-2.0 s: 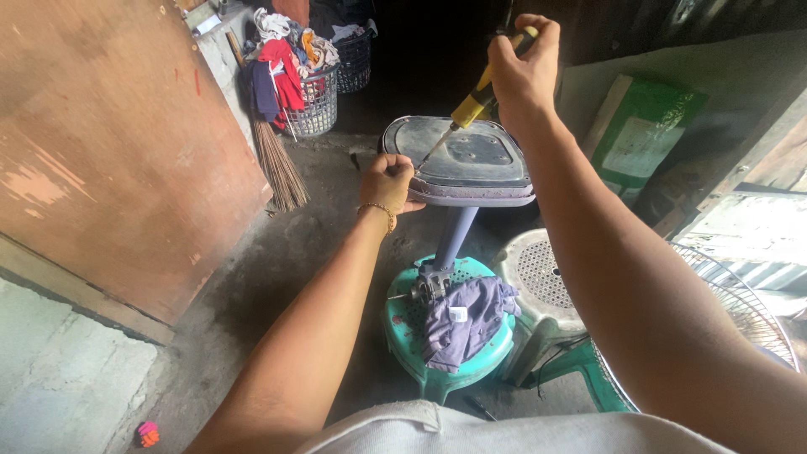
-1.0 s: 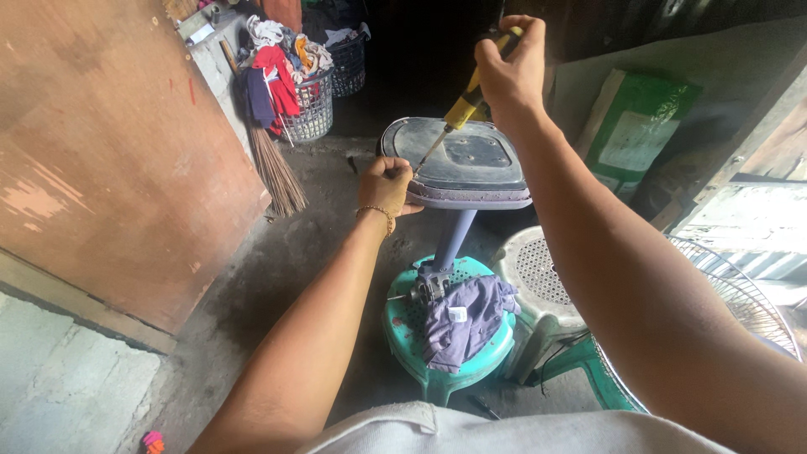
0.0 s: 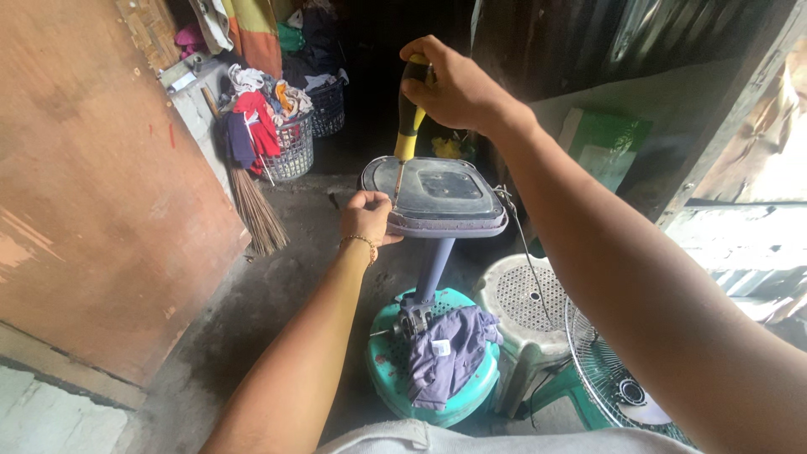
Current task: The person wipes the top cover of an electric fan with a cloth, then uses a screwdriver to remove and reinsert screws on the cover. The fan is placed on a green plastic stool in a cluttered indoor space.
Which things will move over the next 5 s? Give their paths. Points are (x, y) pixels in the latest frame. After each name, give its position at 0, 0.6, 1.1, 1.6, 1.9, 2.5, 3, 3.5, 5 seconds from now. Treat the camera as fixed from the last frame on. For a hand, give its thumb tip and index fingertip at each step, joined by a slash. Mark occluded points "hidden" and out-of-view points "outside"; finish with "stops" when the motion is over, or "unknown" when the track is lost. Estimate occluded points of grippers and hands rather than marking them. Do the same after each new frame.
purple fan stand with base and motor: (438, 211) (436, 213) (445, 216) (446, 218) (452, 226) (446, 220) (459, 228) (462, 222) (434, 203)
large yellow and black screwdriver: (409, 126) (410, 129) (404, 129) (415, 132) (418, 139) (426, 143) (416, 139) (428, 134) (503, 195)
left hand: (391, 202)/(388, 200) (390, 201)/(387, 201) (396, 205)/(393, 204) (398, 205)/(396, 203) (404, 208)/(403, 207) (398, 207)/(396, 205) (418, 207)/(418, 207) (444, 226)/(416, 209) (386, 192)/(380, 192)
right hand: (401, 88)/(409, 51) (402, 90)/(414, 47) (402, 93)/(391, 47) (408, 91)/(419, 52) (401, 106)/(417, 54) (411, 94)/(434, 92) (405, 106)/(414, 87) (418, 98)/(441, 86) (548, 199)/(541, 202)

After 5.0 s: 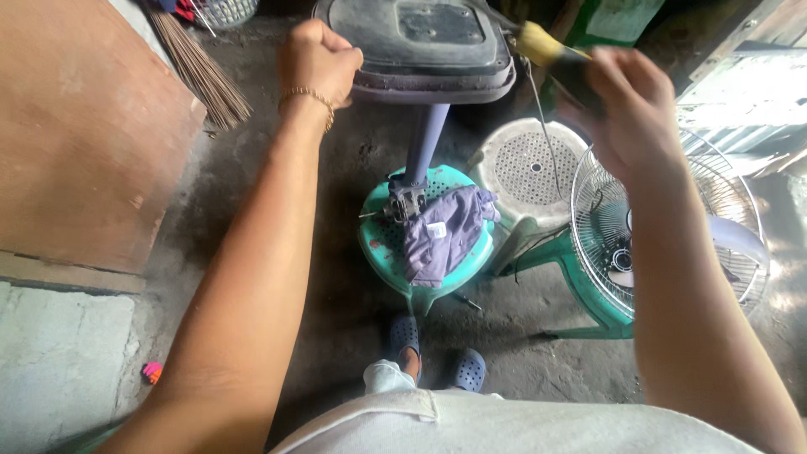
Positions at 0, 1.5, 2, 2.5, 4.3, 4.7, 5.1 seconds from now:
purple fan stand with base and motor: (426, 71) hidden (410, 122) (452, 117) (459, 181) (486, 186) (486, 179)
large yellow and black screwdriver: (549, 53) (440, 228) stops
right hand: (598, 56)/(584, 62) (450, 188)/(449, 195) (413, 117)/(435, 87) (457, 100)/(470, 102) (500, 121)/(494, 118) (492, 130)/(487, 126) (490, 113)/(484, 113)

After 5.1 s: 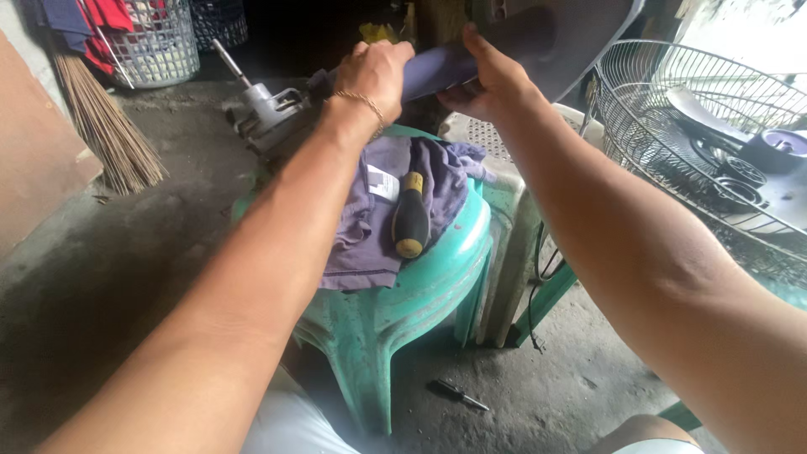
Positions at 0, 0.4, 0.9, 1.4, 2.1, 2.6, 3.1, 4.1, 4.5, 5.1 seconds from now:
purple fan stand with base and motor: (485, 58) (480, 93) (491, 101) (492, 96) (490, 85) (455, 79) stops
small black screwdriver: (459, 395) (459, 395) (459, 395) (459, 395) (459, 395) (459, 395) (459, 395) (459, 395) (465, 363) (476, 312)
left hand: (389, 87)/(406, 61) (385, 126)/(409, 95) (427, 136)/(447, 88) (418, 123)/(433, 72) (416, 113)/(432, 71) (592, 134)/(606, 103) (487, 371)/(485, 342) (450, 367)/(442, 337) (453, 349)/(449, 324) (463, 327)/(463, 317)
right hand: (470, 32)/(461, 52) (466, 66)/(456, 87) (468, 78)/(454, 86) (492, 85)/(487, 89) (509, 102)/(510, 99) (577, 163)/(563, 151) (480, 330)/(474, 310) (447, 358)/(448, 342) (449, 357)/(445, 349) (471, 308)/(455, 308)

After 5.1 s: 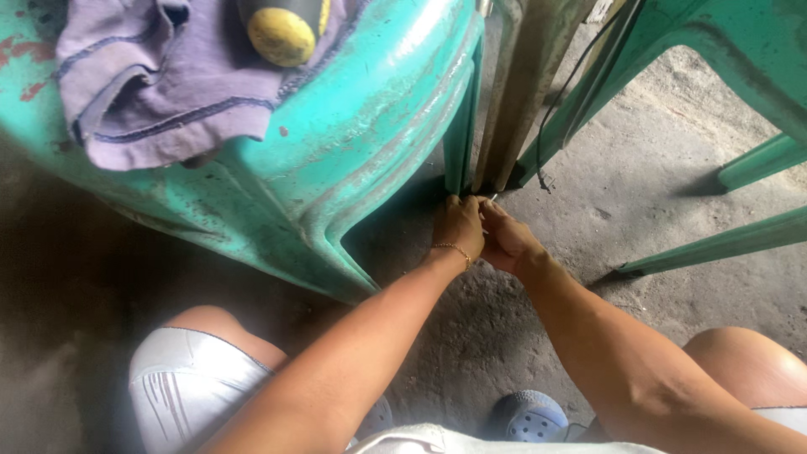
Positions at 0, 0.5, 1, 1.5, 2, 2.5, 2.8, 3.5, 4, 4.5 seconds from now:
purple fan stand with base and motor: outside outside outside (598, 37) (536, 30) outside outside outside outside outside
small black screwdriver: (488, 204) (585, 66) hidden hidden hidden hidden hidden hidden hidden hidden
left hand: (475, 221)/(475, 208) (557, 224)/(556, 172) unknown
right hand: (484, 197)/(464, 198) (533, 169)/(506, 191) outside outside outside unknown

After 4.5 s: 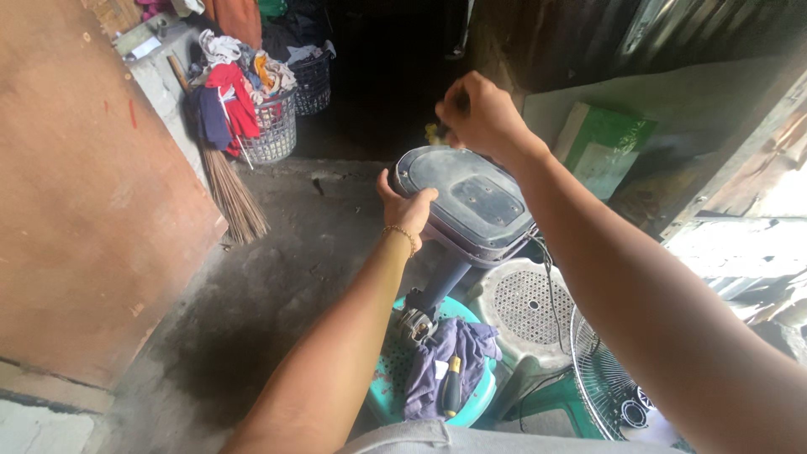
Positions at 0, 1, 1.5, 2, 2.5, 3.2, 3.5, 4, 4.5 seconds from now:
purple fan stand with base and motor: (464, 212) (468, 218) (468, 216) (482, 224) (475, 224) (473, 224) (468, 217) stops
small black screwdriver: (451, 124) (434, 137) (433, 138) (431, 128) (436, 136) (437, 135) (447, 143) (505, 160) (502, 166)
left hand: (434, 192)/(384, 170) (441, 192)/(389, 169) (441, 192)/(388, 168) (451, 200)/(400, 172) (448, 200)/(399, 172) (445, 201)/(397, 174) (442, 185)/(390, 171) stops
right hand: (440, 112)/(451, 107) (431, 116)/(449, 112) (425, 119)/(450, 115) (417, 131)/(424, 109) (428, 129)/(442, 113) (436, 124)/(436, 100) (449, 132)/(457, 108) (514, 133)/(520, 143) (505, 153)/(514, 153)

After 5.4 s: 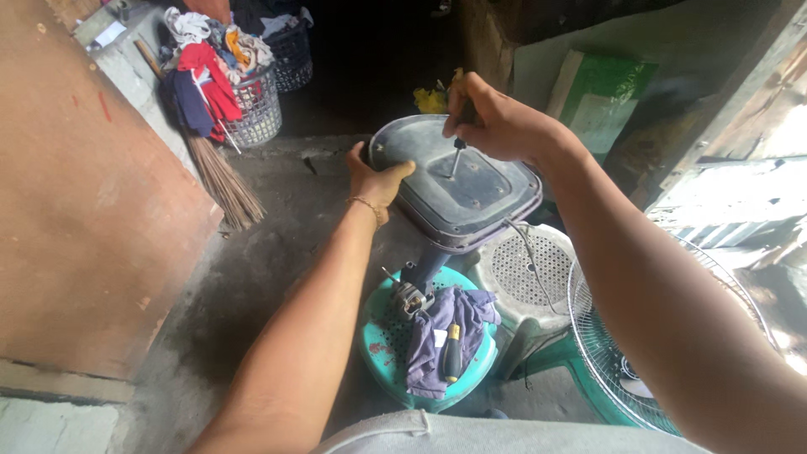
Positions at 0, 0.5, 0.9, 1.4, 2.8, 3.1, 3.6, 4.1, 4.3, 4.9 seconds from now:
purple fan stand with base and motor: (454, 189) (443, 184) (440, 182) (434, 199) (421, 235) stops
small black screwdriver: (460, 136) (456, 137) (553, 147) (542, 220) (504, 146) (501, 146) (495, 143) (487, 145) (484, 147) (481, 134)
left hand: (413, 168)/(361, 145) (400, 165)/(347, 143) (396, 162)/(343, 141) (462, 166)/(446, 104) (473, 149)/(437, 165) (472, 147)/(434, 166) (468, 147)/(432, 168) (466, 148)/(432, 168) (465, 149)/(430, 161) (463, 151)/(427, 156)
right hand: (456, 129)/(456, 106) (455, 135)/(442, 101) (543, 114)/(547, 120) (506, 176)/(513, 190) (547, 76)/(530, 106) (542, 73)/(528, 103) (534, 72)/(521, 101) (518, 76)/(505, 106) (511, 80)/(502, 111) (489, 98)/(480, 111)

